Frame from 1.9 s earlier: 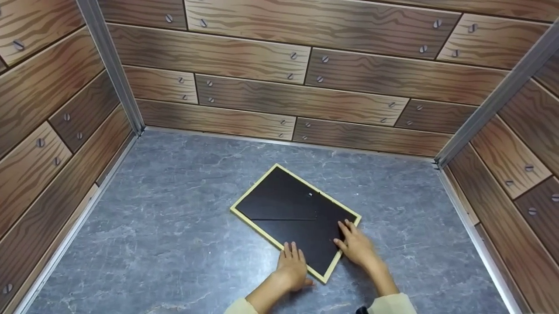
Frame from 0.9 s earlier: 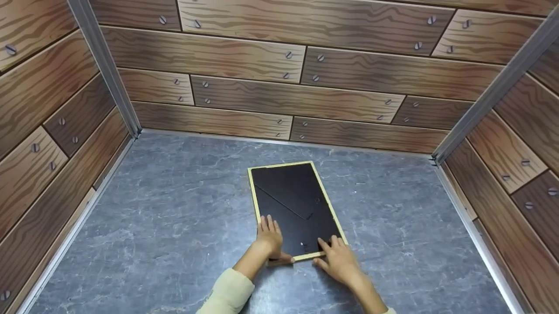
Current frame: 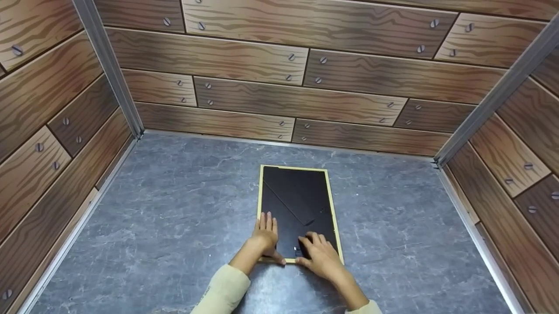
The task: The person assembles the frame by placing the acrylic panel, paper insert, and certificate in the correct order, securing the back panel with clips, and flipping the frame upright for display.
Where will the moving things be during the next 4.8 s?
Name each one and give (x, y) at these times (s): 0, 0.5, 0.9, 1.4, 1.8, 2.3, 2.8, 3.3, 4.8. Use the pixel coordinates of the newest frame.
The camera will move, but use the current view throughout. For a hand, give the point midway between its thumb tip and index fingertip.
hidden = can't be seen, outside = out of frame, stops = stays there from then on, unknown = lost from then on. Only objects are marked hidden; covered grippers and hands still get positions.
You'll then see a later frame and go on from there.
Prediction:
light wooden picture frame with black back and stand: (299, 212) (298, 212) (298, 213) (298, 213) (298, 213) (298, 214) (301, 212) (305, 215) (304, 227)
right hand: (306, 249) (304, 246) (304, 244) (306, 242) (327, 221) (328, 221) (329, 225) (330, 233) (313, 264)

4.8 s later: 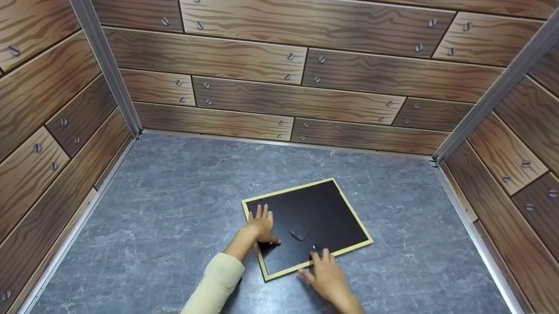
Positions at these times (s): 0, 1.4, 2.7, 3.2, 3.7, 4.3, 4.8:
light wooden picture frame with black back and stand: (304, 226) (304, 221) (306, 211) stops
left hand: (284, 230) (287, 254) (287, 237) unknown
right hand: (313, 263) (324, 240) (310, 231) (309, 232) (309, 228) (309, 224) (317, 229)

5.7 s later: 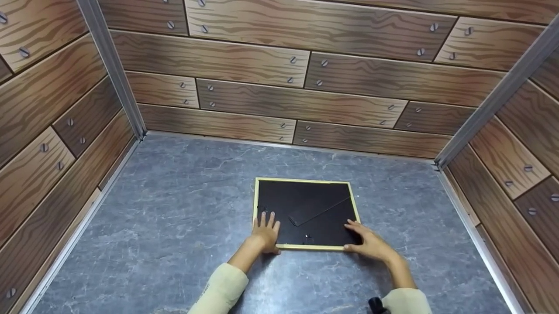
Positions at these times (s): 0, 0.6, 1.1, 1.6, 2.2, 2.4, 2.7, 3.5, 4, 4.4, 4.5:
light wooden picture frame with black back and stand: (307, 213) (307, 213) (307, 213) (307, 214) (304, 221) (302, 224) (301, 225) (297, 224) (298, 218) stops
right hand: (351, 237) (349, 234) (350, 231) (349, 234) (338, 259) (333, 265) (328, 266) (341, 234) (332, 249) (325, 254) (322, 256)

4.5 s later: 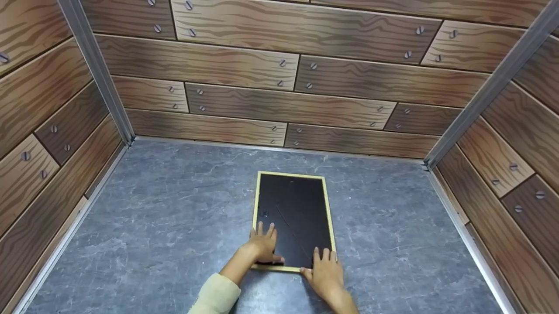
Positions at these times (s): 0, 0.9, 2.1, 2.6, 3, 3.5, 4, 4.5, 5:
light wooden picture frame with black back and stand: (293, 220) (294, 220) (291, 219) (294, 215) (294, 214) (294, 214) (303, 205) (307, 188) (304, 181)
left hand: (288, 246) (297, 268) (280, 255) (275, 242) (275, 240) (277, 239) (265, 214) (263, 200) (257, 188)
right hand: (315, 259) (317, 241) (305, 243) (305, 238) (308, 231) (309, 221) (317, 217) (319, 210) (316, 215)

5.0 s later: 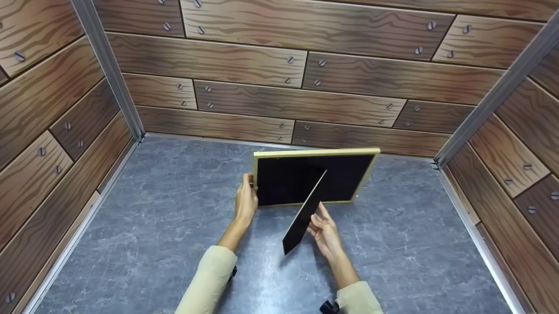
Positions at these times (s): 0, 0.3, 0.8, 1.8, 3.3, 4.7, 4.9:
left hand: (264, 185) (263, 181) (263, 182) (258, 185) (326, 188) (338, 215) (328, 214)
right hand: (323, 212) (321, 215) (316, 222) (335, 222) (366, 215) (340, 230) (331, 233)

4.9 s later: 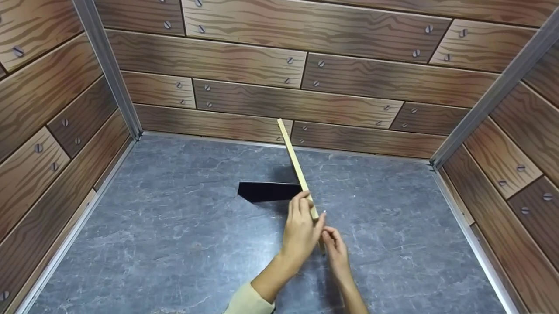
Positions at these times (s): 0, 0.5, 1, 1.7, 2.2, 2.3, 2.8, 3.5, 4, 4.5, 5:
light wooden picture frame with black back and stand: (301, 179) (299, 179) (300, 181) (300, 193) (305, 197) (305, 197) (306, 196) (301, 199) (298, 205) (297, 212) hidden
left hand: (326, 213) (310, 212) (302, 209) (284, 207) (281, 204) (281, 204) (274, 188) (256, 188) (250, 184) (249, 183) unknown
right hand: (329, 232) (319, 229) (310, 186) (319, 165) (342, 166) (342, 167) (352, 174) (362, 190) (363, 206) (364, 221) unknown

